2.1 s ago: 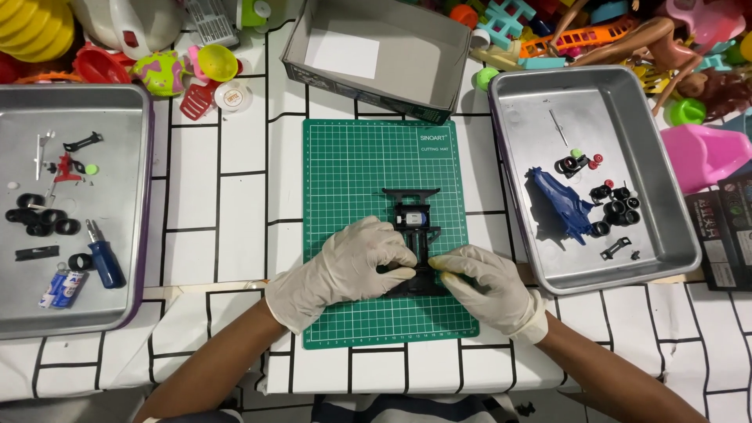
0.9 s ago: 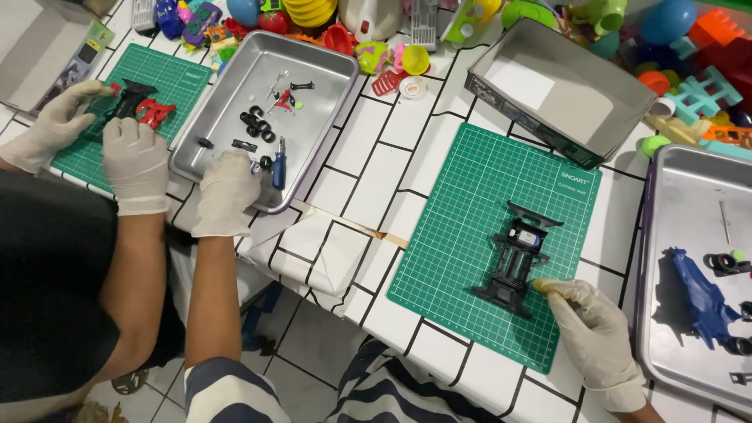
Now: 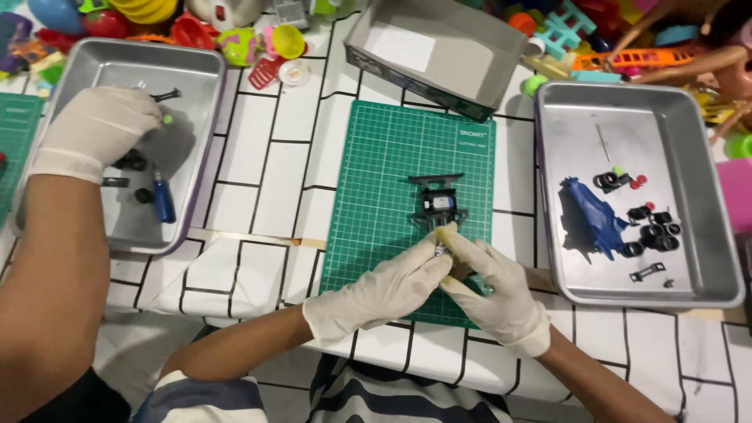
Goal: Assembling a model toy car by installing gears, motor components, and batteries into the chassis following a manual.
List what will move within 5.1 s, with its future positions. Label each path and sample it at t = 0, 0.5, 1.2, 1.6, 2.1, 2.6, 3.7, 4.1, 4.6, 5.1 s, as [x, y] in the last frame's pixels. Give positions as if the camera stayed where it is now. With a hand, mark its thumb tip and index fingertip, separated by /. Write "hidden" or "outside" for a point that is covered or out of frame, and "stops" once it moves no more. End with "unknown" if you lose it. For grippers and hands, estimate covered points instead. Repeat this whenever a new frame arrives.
blue and white AA battery: [441, 249] [485, 206] [477, 207] [465, 217] [453, 222] [449, 224] [456, 213] [440, 223] [452, 237] [438, 227]
blue and white AA battery: hidden [499, 206] hidden hidden hidden hidden hidden [454, 224] [463, 234] [442, 219]
left hand: [441, 285]/[464, 264] [466, 229]/[432, 158] [451, 256]/[432, 163] [437, 256]/[433, 162] [436, 258]/[431, 162] [435, 262]/[432, 165] [446, 227]/[457, 153] [432, 205]/[445, 182] [412, 193]/[426, 172] [401, 154]/[409, 156]
right hand: [436, 274]/[447, 234] [482, 213]/[497, 179] [482, 217]/[491, 186] [464, 230]/[473, 206] [457, 233]/[462, 206] [456, 235]/[460, 211] [457, 225]/[458, 198] [452, 252]/[443, 231] [439, 251]/[464, 204] [450, 244]/[452, 212]

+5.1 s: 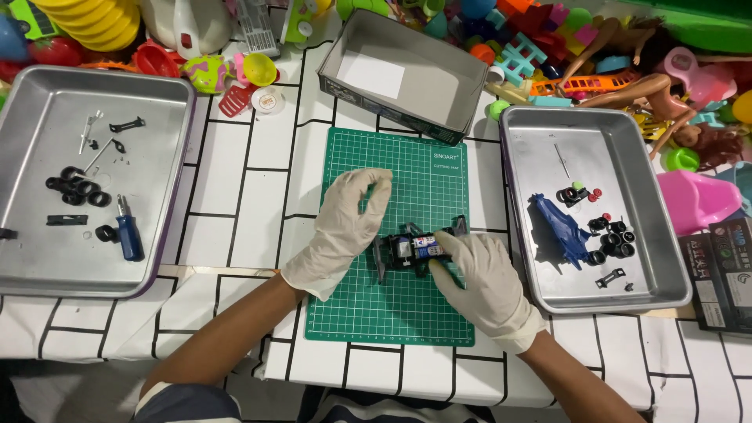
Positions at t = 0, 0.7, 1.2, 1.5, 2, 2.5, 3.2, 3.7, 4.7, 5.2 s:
black toy car chassis: [417, 249] [432, 233] [417, 245] [417, 248] [415, 249] stops
blue and white AA battery: [428, 251] [429, 228] [414, 239] [412, 242] [411, 244] [411, 245] [408, 246] [410, 246] [407, 255] [405, 253]
blue and white AA battery: [427, 241] [439, 225] [424, 239] [423, 242] [421, 245] [421, 246] [420, 248] [422, 246] [418, 253] [417, 250]
left hand: [387, 182]/[394, 182] [417, 219]/[421, 219] [413, 216]/[411, 224] [414, 216]/[411, 224] [409, 221]/[406, 227] [409, 221]/[407, 227] [409, 224]/[406, 230] [416, 224]/[411, 226] [419, 235]/[404, 233] [421, 233]/[415, 219]
right hand: [435, 264]/[436, 234] [443, 240]/[455, 217] [424, 238]/[439, 214] [425, 237]/[431, 216] [424, 239]/[427, 219] [423, 237]/[425, 220] [424, 238]/[427, 220] [420, 248]/[425, 227] [405, 273]/[424, 229] [403, 269]/[420, 228]

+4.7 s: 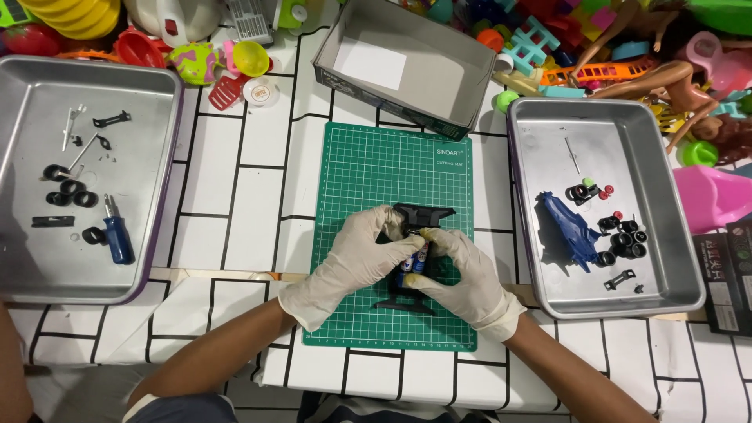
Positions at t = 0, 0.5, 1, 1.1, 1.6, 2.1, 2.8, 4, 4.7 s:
left hand: [420, 241]/[404, 239] [423, 238]/[416, 223] [414, 257]/[396, 252] [418, 256]/[399, 253] [425, 256]/[382, 259] [415, 260]/[383, 262] [432, 257]/[386, 262] [423, 258]/[386, 260] [419, 259]/[378, 262]

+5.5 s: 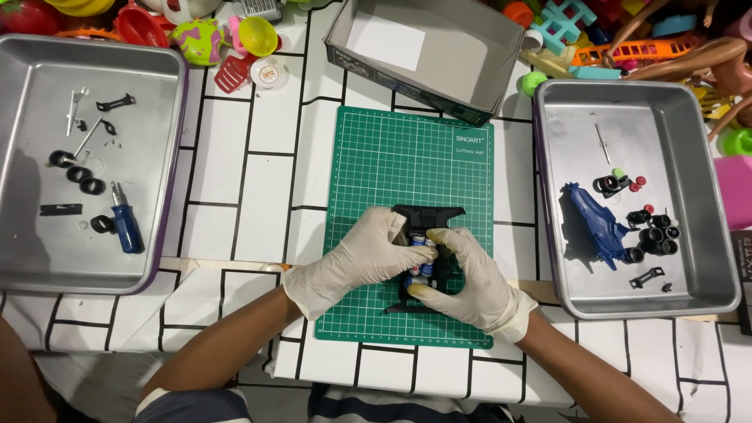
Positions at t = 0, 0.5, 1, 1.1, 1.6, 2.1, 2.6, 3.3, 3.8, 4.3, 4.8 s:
black toy car chassis: [422, 260] [423, 256] [421, 259] [426, 260] [423, 258] [426, 272] [426, 272] [426, 272] [426, 272] [447, 241] [446, 239]
blue and white AA battery: [416, 258] [417, 252] [418, 246] [418, 252] [421, 244] [430, 244] [411, 244] [78, 261] [73, 260] stops
blue and white AA battery: [428, 261] [429, 253] [430, 249] [432, 253] [432, 246] [443, 249] [425, 250] [68, 273] [55, 276] [41, 279] [41, 279]
left hand: [433, 256]/[392, 257] [440, 260]/[424, 240] [417, 215]/[369, 216] [426, 239]/[398, 221] [423, 264]/[428, 217] [440, 259]/[442, 228] [427, 261]/[428, 238] [61, 255]/[52, 248] [141, 242]/[122, 257] [442, 226]/[433, 193] [450, 209]/[447, 206]
right hand: [410, 283]/[429, 232] [409, 283]/[434, 219] [419, 281]/[439, 217] [414, 281]/[432, 219] [433, 263]/[433, 224] [434, 256]/[446, 239] [440, 263]/[432, 238] [482, 232]/[473, 215] [483, 231]/[474, 215] [470, 232]/[472, 211] [463, 235]/[462, 213]

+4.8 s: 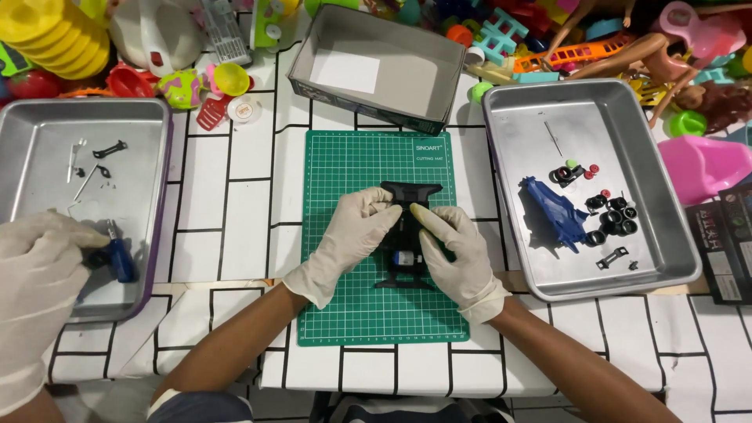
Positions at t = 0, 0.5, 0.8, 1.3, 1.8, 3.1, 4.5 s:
tiny black plastic clip: [633, 266] [633, 266] [634, 259] [635, 249] [599, 213] [428, 219] [434, 212]
left hand: [407, 207]/[406, 205] [396, 212]/[391, 206] [396, 209]/[389, 203] [398, 211]/[391, 203] [397, 208]/[396, 197] [401, 224]/[399, 226] [404, 222]/[395, 225]
right hand: [424, 230]/[418, 209] [444, 233]/[437, 214] [597, 229]/[600, 213] [635, 267]/[633, 243] [599, 231]/[600, 213] [426, 221]/[429, 216] [439, 220]/[441, 210]

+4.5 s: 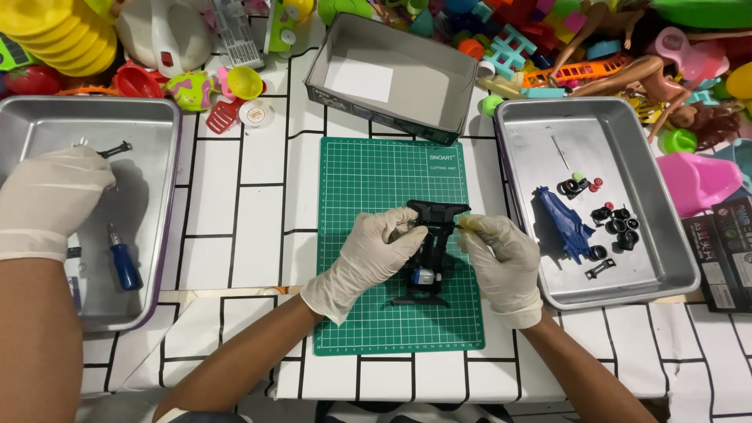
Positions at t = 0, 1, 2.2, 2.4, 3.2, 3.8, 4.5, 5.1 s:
black toy car chassis: [429, 254] [430, 261] [426, 256] [429, 257] [436, 265] [416, 245] [418, 247] [423, 250]
tiny black plastic clip: [458, 223] [440, 230] hidden hidden hidden hidden hidden hidden
black plastic gear cover: [576, 189] [576, 189] [576, 189] [576, 189] [576, 189] [576, 189] [584, 185] [540, 227]
left hand: [426, 233]/[417, 235] [427, 235]/[427, 234] [421, 232]/[421, 227] [419, 233]/[420, 228] [441, 243]/[440, 227] [415, 219]/[411, 209] stops
right hand: [462, 231]/[466, 222] [447, 229]/[445, 231] [446, 234]/[448, 214] [458, 229]/[483, 196] [439, 243]/[456, 208] [527, 209]/[537, 183] [601, 200]/[604, 181] [540, 244]/[526, 224]

